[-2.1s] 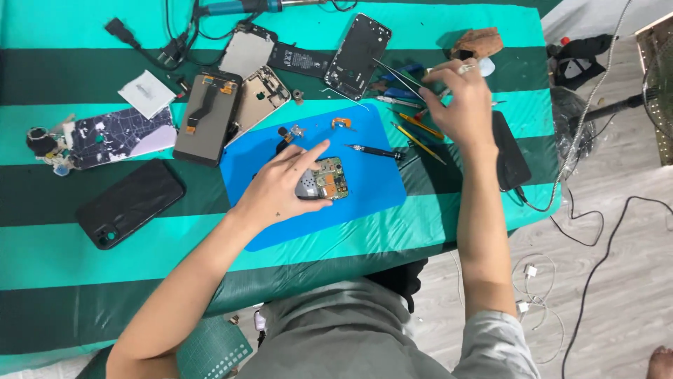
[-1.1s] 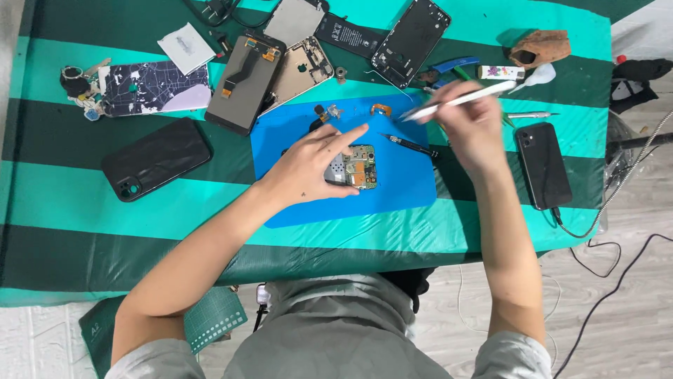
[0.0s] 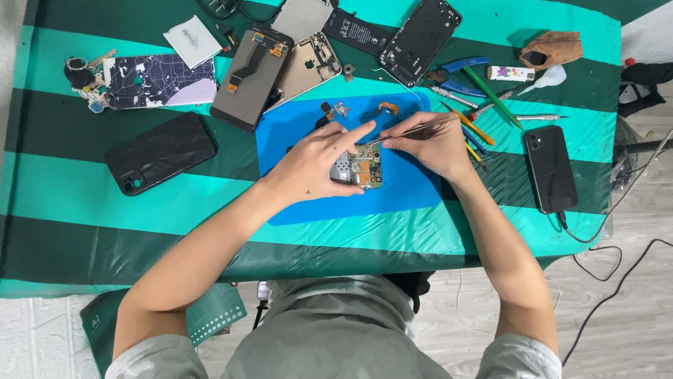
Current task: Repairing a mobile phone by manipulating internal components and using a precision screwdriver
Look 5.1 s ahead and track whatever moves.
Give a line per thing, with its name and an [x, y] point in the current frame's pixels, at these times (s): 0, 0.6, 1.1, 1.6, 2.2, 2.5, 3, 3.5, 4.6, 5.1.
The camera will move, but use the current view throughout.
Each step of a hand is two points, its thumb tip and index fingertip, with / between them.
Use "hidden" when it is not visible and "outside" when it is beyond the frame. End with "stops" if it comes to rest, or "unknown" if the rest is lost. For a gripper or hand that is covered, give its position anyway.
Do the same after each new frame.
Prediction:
metal tweezers: [415, 130] [415, 130] [412, 142] [412, 132] [414, 127] [413, 128] [415, 124] [419, 120] [448, 112] [436, 102]
right hand: [380, 147]/[391, 135] [379, 145]/[390, 136] [377, 149]/[386, 146] [379, 144]/[390, 135] [380, 142]/[390, 130] [380, 143]/[390, 131] [380, 140]/[390, 130] [386, 136]/[396, 125] [448, 111]/[436, 121] [415, 148]/[429, 130]

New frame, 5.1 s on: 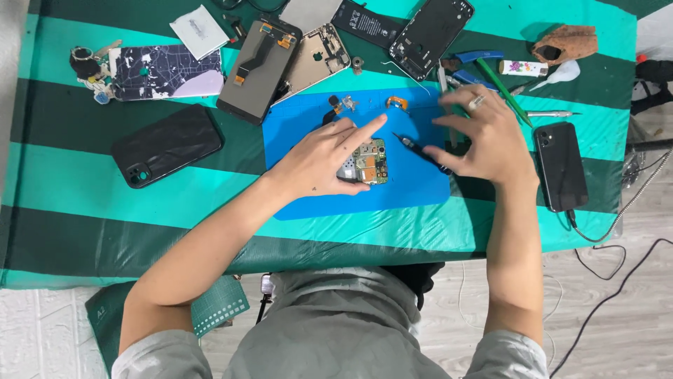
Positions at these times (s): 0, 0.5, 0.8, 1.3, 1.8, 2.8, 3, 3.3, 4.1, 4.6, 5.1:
black precision screwdriver: [423, 153] [433, 138] [415, 125] [398, 129] [395, 132] [393, 135] [384, 144] [385, 139] [378, 135] [382, 139] [386, 136]
left hand: [366, 187]/[381, 119] [366, 190]/[375, 104] [367, 192]/[373, 101] [371, 196]/[386, 122] [371, 198]/[385, 122] [371, 199]/[385, 124] [372, 196]/[384, 122] [372, 197]/[385, 124] [369, 199]/[370, 104] [371, 198]/[371, 107] [365, 155]/[362, 88]
right hand: [423, 145]/[438, 127] [415, 140]/[414, 121] [398, 133]/[413, 119] [389, 137]/[404, 112] [386, 140]/[399, 118] [383, 141]/[395, 121] [375, 148]/[385, 124] [374, 147]/[384, 121] [373, 135]/[377, 129] [371, 139]/[373, 121] [375, 132]/[371, 122]

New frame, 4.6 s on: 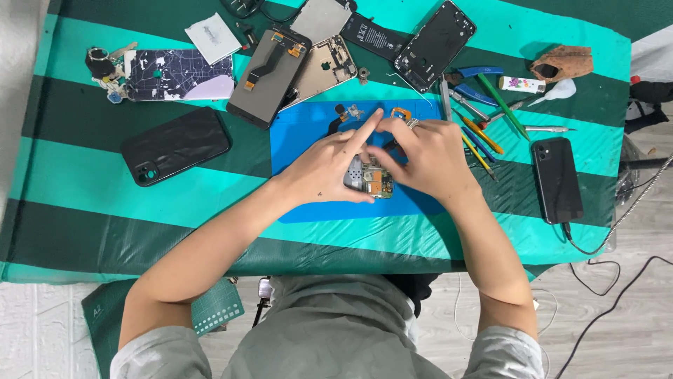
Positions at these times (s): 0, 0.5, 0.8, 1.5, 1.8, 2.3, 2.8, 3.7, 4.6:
black precision screwdriver: [387, 145] [391, 143] [388, 144] [391, 143] [396, 140] stops
left hand: [374, 203]/[377, 114] [369, 160]/[369, 96] [369, 158]/[370, 97] [370, 158]/[371, 101] stops

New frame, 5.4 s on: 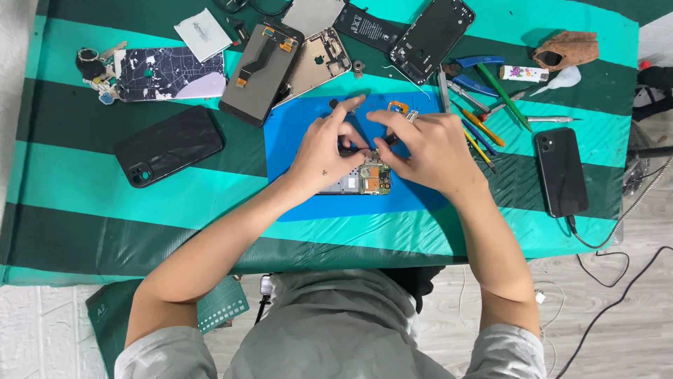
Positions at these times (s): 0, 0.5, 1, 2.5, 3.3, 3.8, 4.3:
right hand: [381, 136]/[372, 118] [382, 137]/[371, 117] [383, 137]/[371, 115] [382, 136]/[373, 114] [379, 145]/[364, 130] [384, 144]/[370, 126] [387, 137]/[369, 119]

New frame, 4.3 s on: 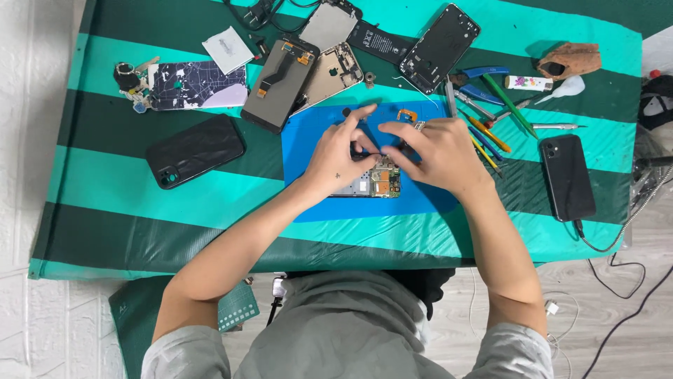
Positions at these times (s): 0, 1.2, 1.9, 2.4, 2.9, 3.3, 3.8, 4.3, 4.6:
black precision screwdriver: [401, 145] [409, 135] [428, 112] [433, 141] [429, 142] stops
left hand: [376, 159]/[376, 109] [374, 160]/[378, 111] [373, 154]/[382, 122] [375, 165]/[376, 152] stops
right hand: [397, 144]/[380, 126] [401, 140]/[392, 111] [431, 100]/[422, 110] [395, 156]/[401, 146] [385, 148]/[402, 152] [387, 147]/[400, 154] [386, 144]/[400, 152] [385, 143]/[400, 151] [385, 150]/[398, 153]

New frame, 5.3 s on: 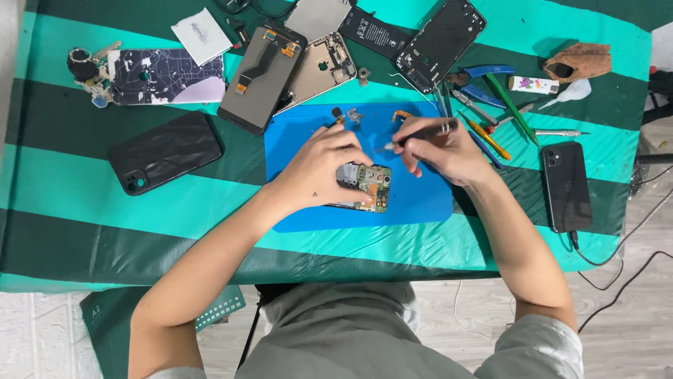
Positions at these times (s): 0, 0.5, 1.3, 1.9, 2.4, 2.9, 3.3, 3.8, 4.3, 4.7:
black precision screwdriver: [423, 135] [393, 133] [401, 132] [400, 146] [395, 155] [395, 156] [396, 157] [379, 176] [392, 181] [379, 168]
left hand: [373, 197]/[367, 168] [368, 204]/[368, 168] [368, 207]/[369, 169] [365, 171]/[366, 173] stops
right hand: [406, 145]/[397, 142] [381, 142]/[398, 97] [383, 140]/[406, 95] [383, 154]/[413, 117] [378, 161]/[399, 131] [378, 161]/[398, 133] [377, 162]/[397, 134] [369, 182]/[378, 182] [376, 174]/[385, 170] [371, 163]/[387, 171]

